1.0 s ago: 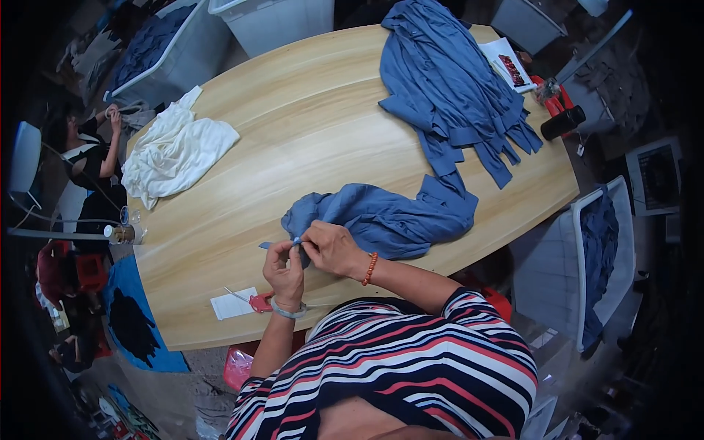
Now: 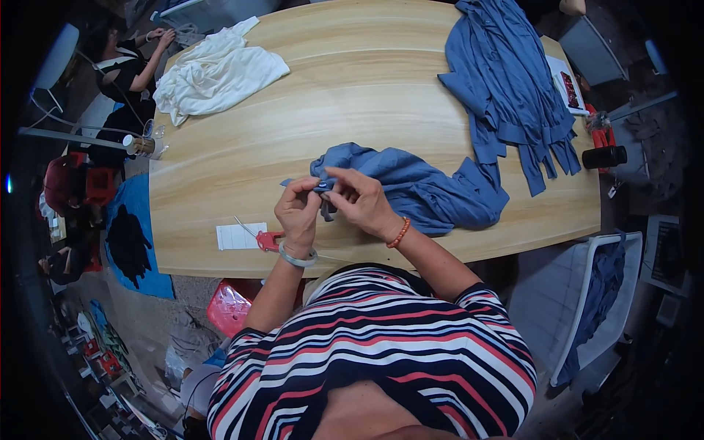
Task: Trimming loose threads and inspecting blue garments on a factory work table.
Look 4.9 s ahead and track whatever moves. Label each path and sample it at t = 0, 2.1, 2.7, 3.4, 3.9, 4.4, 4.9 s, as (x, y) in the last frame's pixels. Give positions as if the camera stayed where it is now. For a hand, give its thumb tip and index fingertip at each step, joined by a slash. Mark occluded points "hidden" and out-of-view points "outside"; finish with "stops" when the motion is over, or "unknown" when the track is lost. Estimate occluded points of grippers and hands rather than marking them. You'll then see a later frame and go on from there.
left hand: (317, 190)/(315, 182) (409, 217)/(419, 201) (400, 275)/(414, 268) (395, 281)/(418, 269) (396, 283)/(420, 271) (344, 198)/(353, 182) (350, 162)/(340, 138)
right hand: (334, 194)/(329, 172) (359, 168)/(345, 167) (309, 210)/(304, 212) (303, 213)/(294, 214) (306, 217)/(299, 220) (408, 124)/(431, 108) (470, 100)/(499, 82)

